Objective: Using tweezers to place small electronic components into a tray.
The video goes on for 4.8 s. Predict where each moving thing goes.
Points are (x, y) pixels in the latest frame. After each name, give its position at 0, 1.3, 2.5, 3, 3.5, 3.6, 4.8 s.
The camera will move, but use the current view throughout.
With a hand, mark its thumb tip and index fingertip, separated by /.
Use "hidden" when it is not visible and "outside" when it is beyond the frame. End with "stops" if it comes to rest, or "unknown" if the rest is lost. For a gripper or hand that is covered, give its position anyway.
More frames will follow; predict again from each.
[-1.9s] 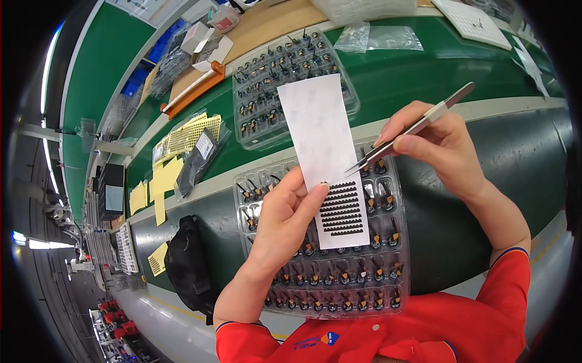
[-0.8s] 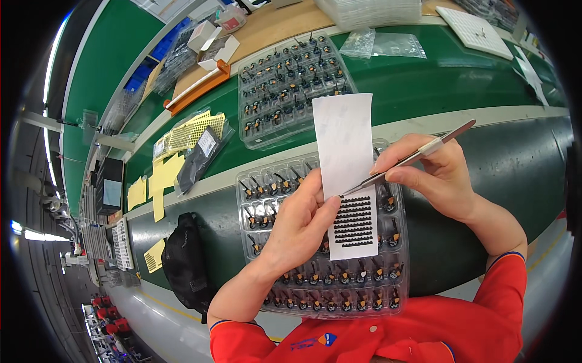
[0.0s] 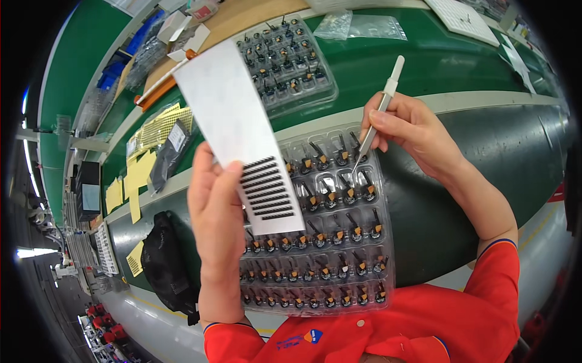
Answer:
white backing sheet with black stickers: (242, 141) (168, 187) (188, 154) (187, 155) (188, 156) (188, 157) hidden
metal tweezers: (380, 112) (363, 124) (371, 123) stops
left hand: (243, 166)/(239, 133) (179, 200)/(172, 181) (192, 170)/(190, 151) stops
right hand: (374, 115)/(368, 122) (358, 146)/(355, 146) (364, 142)/(363, 142) stops

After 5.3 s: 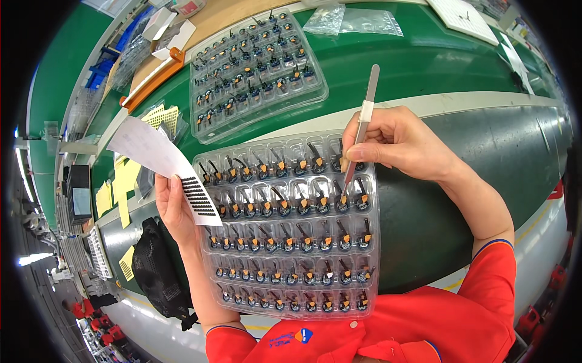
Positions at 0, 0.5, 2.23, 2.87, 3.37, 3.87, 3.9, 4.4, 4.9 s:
white backing sheet with black stickers: (168, 164) (168, 164) hidden (167, 166) (225, 225) (210, 250) (211, 249) (220, 257) (221, 255)
metal tweezers: (362, 129) (365, 130) (374, 140) (382, 118) (397, 122) (374, 160) (372, 163) (387, 177) (361, 164)
right hand: (351, 155)/(351, 153) (353, 160)/(351, 156) (357, 175)/(358, 170) (366, 141)/(361, 144) (395, 124)/(378, 126) (352, 180)/(352, 177) (352, 181)/(352, 178) (353, 191)/(356, 185) (339, 188)/(340, 185)

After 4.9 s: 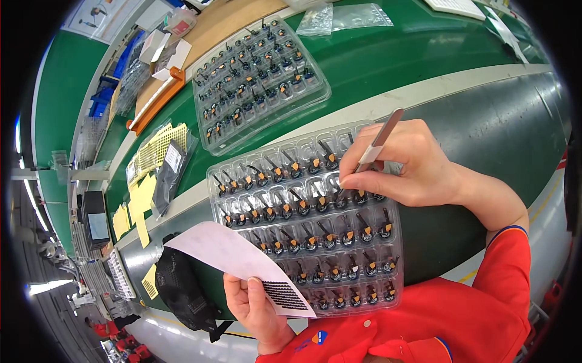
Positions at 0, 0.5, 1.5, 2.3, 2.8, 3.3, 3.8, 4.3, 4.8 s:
white backing sheet with black stickers: (244, 261) (243, 261) (268, 252) (277, 234) (291, 234) (292, 234) (293, 236) (275, 242) (279, 244)
metal tweezers: (371, 153) (384, 142) (393, 134) (328, 218) (326, 220) (323, 220) (320, 221) (366, 126) (355, 126)
left hand: (251, 278)/(243, 261) (251, 278)/(242, 261) (266, 278)/(259, 267) (288, 265)/(277, 245) (290, 265)/(283, 243) (288, 266)/(283, 245) (286, 268)/(284, 248) (268, 276)/(265, 255) (269, 280)/(266, 260)
right hand: (353, 180)/(353, 177) (362, 170)/(363, 163) (381, 147)/(378, 147) (324, 232)/(309, 225) (319, 234)/(308, 228) unknown

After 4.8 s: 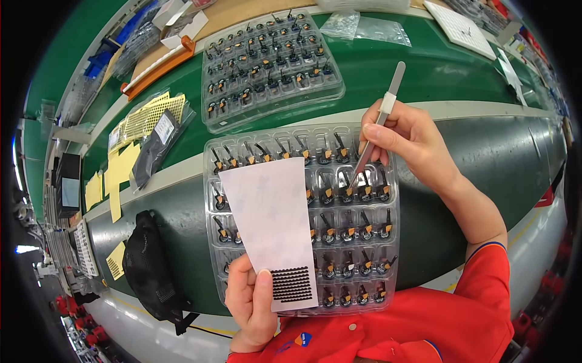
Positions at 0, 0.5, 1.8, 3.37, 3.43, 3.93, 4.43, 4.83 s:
white backing sheet with black stickers: (275, 234) (280, 235) (291, 233) (289, 235) stops
metal tweezers: (377, 125) (378, 125) (370, 124) (366, 122) (367, 122) (367, 122) (367, 122) (395, 171)
right hand: (371, 128)/(369, 135) (368, 130)/(368, 136) (361, 128)/(362, 133) (356, 131)/(357, 136) (356, 130)/(358, 136) (356, 132)/(358, 137) (355, 135)/(358, 139) (366, 182)/(370, 173)

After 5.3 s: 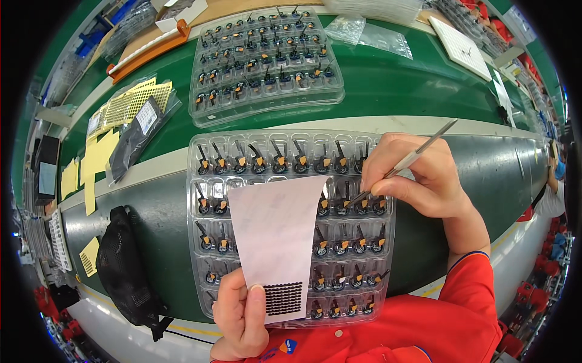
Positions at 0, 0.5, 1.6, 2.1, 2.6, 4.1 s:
white backing sheet with black stickers: (276, 249) (290, 239) (128, 174) (200, 184) hidden (156, 207)
metal tweezers: (402, 164) (413, 140) (421, 115) hidden hidden (363, 197)
left hand: (252, 290)/(249, 266) (260, 284)/(258, 261) (124, 212)/(118, 189) (187, 199)/(184, 183) (183, 245)/(163, 219) (151, 227)/(151, 214)
right hand: (374, 191)/(377, 181) (390, 160)/(390, 160) (414, 117)/(397, 122) (461, 103)/(452, 118) (440, 95)/(438, 77) (369, 222)/(371, 209)

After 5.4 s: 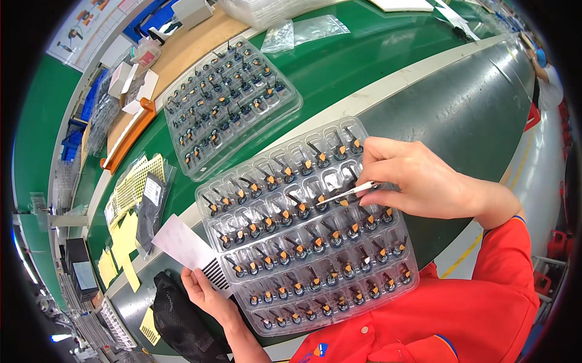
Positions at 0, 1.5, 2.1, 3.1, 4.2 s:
metal tweezers: (355, 191) (317, 172) (313, 172) (329, 165) (324, 190)
right hand: (371, 200)/(368, 187) (343, 170)/(340, 159) (338, 161)/(335, 153) (356, 171)/(352, 165) (349, 185)/(348, 172)

